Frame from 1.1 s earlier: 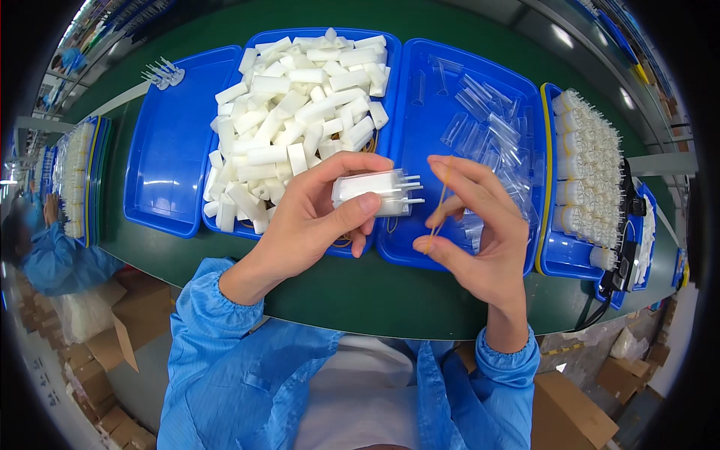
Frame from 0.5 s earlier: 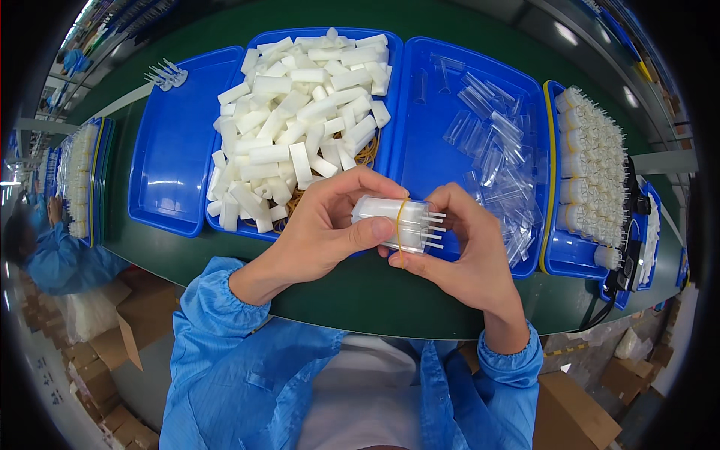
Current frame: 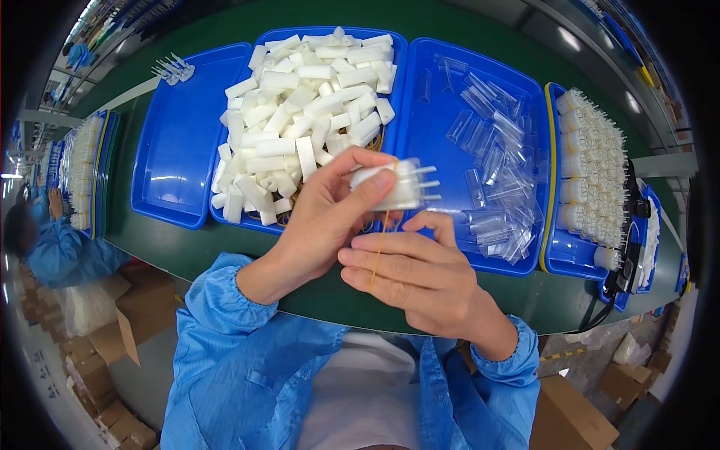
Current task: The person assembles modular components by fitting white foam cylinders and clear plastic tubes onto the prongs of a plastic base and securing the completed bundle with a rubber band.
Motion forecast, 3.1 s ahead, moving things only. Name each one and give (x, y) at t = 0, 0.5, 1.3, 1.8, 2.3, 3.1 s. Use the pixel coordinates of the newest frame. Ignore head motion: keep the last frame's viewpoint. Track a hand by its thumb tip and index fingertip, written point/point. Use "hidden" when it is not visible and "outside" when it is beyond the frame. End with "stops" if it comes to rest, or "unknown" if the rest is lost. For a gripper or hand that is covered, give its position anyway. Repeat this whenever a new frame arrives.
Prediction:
white foam and clear tube bundle: (391, 186) (423, 200) (373, 167) (382, 200) (409, 242) (416, 239)
yellow rubber band: (381, 236) (401, 251) (387, 224) (427, 211) (423, 246) (404, 237)
left hand: (385, 172)/(396, 165) (417, 172)/(430, 187) (346, 163)/(371, 129) (390, 233)/(367, 180) (410, 277)/(410, 220) (397, 224)/(425, 196)
right hand: (387, 281)/(355, 267) (377, 305)/(346, 291) (327, 287)/(410, 211) (394, 245)/(446, 158) (453, 206)/(433, 226) (384, 271)/(401, 202)

